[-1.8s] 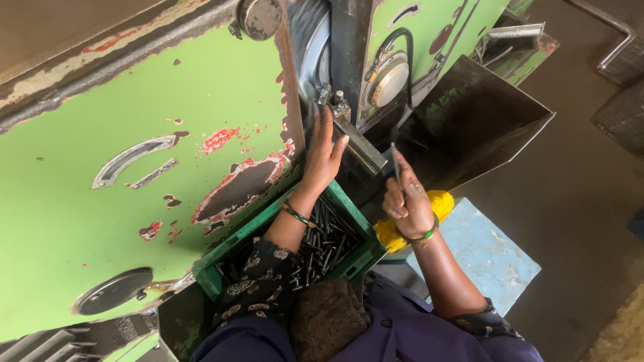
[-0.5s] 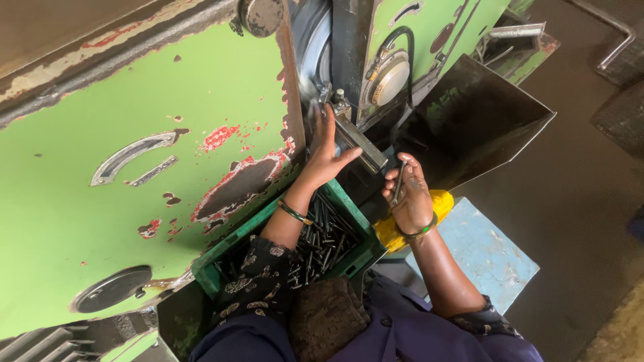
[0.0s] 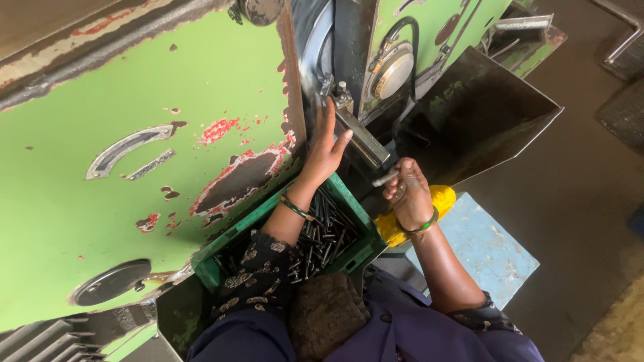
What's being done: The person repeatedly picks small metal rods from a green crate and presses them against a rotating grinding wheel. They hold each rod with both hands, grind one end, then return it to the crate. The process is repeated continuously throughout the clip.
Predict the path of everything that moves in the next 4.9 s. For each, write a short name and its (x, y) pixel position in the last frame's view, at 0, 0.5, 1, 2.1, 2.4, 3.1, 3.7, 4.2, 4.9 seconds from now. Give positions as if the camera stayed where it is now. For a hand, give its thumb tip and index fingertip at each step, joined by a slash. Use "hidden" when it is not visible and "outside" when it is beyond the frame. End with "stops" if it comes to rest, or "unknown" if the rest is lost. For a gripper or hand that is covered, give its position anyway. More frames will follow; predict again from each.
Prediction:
small metal rod: (385, 178) (382, 165) hidden hidden hidden hidden hidden hidden hidden
left hand: (351, 133)/(328, 98) (366, 147)/(328, 97) (380, 158)/(332, 95) (357, 127)/(335, 94) stops
right hand: (409, 164)/(400, 166) (404, 166)/(398, 167) (349, 218)/(343, 202) (309, 200)/(302, 187) (305, 200)/(297, 185) (339, 239)/(312, 220) (327, 234)/(305, 210) (325, 224)/(303, 214) (304, 221)/(297, 208)

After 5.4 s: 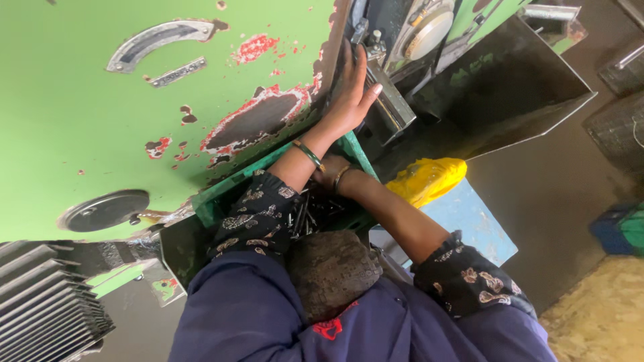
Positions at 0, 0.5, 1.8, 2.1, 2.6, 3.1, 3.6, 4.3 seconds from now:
bunch of small metal rods: hidden (324, 183) (340, 195) (364, 183) (420, 138) (407, 146) stops
left hand: (379, 87)/(360, 46) (380, 87)/(360, 46) (384, 90)/(362, 46) (382, 90)/(361, 46) (370, 90)/(351, 49) (377, 113)/(347, 47) (378, 115)/(348, 48) (371, 96)/(348, 47)
right hand: (305, 171)/(308, 170) (335, 200)/(328, 181) (344, 213)/(335, 198) (361, 187)/(358, 188) (418, 131)/(413, 124) (403, 137)/(399, 138) (408, 135)/(405, 132) (409, 138)/(405, 142)

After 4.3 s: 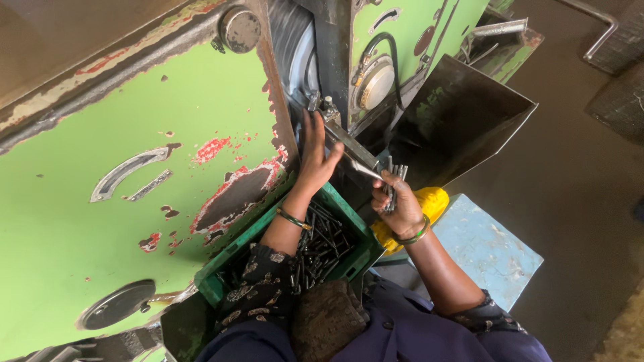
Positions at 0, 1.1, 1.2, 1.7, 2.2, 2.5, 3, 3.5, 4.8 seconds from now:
left hand: (345, 147)/(316, 110) (352, 153)/(316, 110) (348, 149)/(316, 111) (343, 141)/(317, 110) (347, 147)/(316, 112) (351, 147)/(316, 110) (352, 151)/(317, 111) (341, 141)/(317, 112) (358, 159)/(316, 111)
right hand: (389, 176)/(386, 180) (386, 174)/(382, 172) (386, 174)/(382, 172) (388, 173)/(386, 179) (392, 171)/(383, 171) (388, 174)/(383, 163) (390, 173)/(381, 164) (392, 171)/(388, 182) (391, 172)/(386, 179)

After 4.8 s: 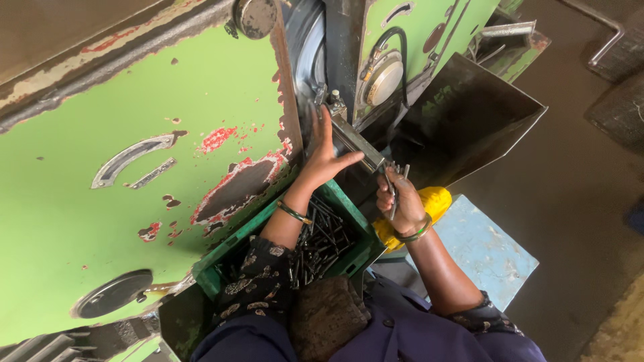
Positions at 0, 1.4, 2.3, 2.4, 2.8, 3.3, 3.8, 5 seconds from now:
bunch of small metal rods: (395, 188) (395, 185) (398, 186) (397, 186) (396, 187) (404, 144) (412, 160) (394, 184)
left hand: (361, 156)/(321, 105) (341, 133)/(321, 104) (348, 140)/(322, 107) (346, 138)/(321, 106) (362, 158)/(320, 105) (357, 150)/(319, 106) stops
right hand: (394, 170)/(389, 177) (395, 168)/(387, 164) (398, 168)/(389, 168) (397, 168)/(392, 174) (394, 170)/(386, 177) (414, 124)/(407, 131) (414, 146)/(407, 141) (393, 171)/(387, 175)

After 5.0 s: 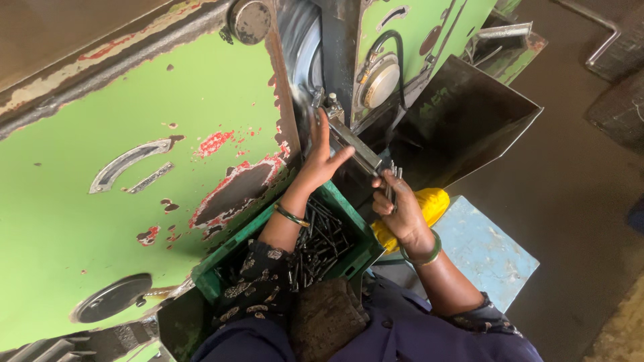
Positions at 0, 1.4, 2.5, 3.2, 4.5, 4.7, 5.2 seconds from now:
left hand: (352, 150)/(318, 109) (352, 146)/(320, 107) (357, 156)/(318, 108) (350, 145)/(319, 107) (347, 140)/(317, 108) (362, 164)/(315, 109) (343, 140)/(318, 110)
right hand: (390, 173)/(385, 177) (393, 181)/(382, 158) (395, 170)/(382, 163) (407, 165)/(396, 158) (394, 175)/(392, 156) (398, 172)/(394, 160) (405, 167)/(392, 159)

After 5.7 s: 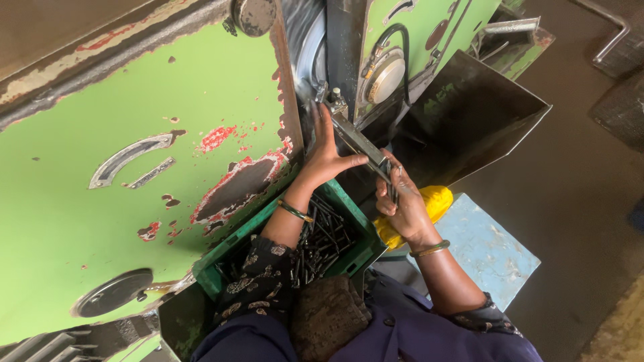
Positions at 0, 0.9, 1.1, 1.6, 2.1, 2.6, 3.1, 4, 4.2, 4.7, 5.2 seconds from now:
bunch of small metal rods: (394, 183) (404, 179) (400, 177) (392, 184) (394, 178) (397, 185) (396, 188) (394, 181) (392, 182) (397, 184) (382, 178)
left hand: (364, 159)/(319, 104) (359, 148)/(320, 103) (351, 141)/(321, 106) (356, 143)/(320, 103) (349, 137)/(321, 105) (364, 158)/(319, 104) (348, 139)/(321, 106) (344, 134)/(320, 103) (365, 159)/(320, 105) (355, 144)/(321, 104) (353, 140)/(321, 102)
right hand: (399, 169)/(384, 153) (410, 168)/(403, 163) (408, 165)/(398, 162) (397, 174)/(385, 154) (401, 164)/(389, 156) (404, 166)/(397, 159) (407, 166)/(397, 172) (404, 164)/(392, 159) (402, 166)/(390, 156) (411, 166)/(399, 168) (390, 175)/(389, 173)

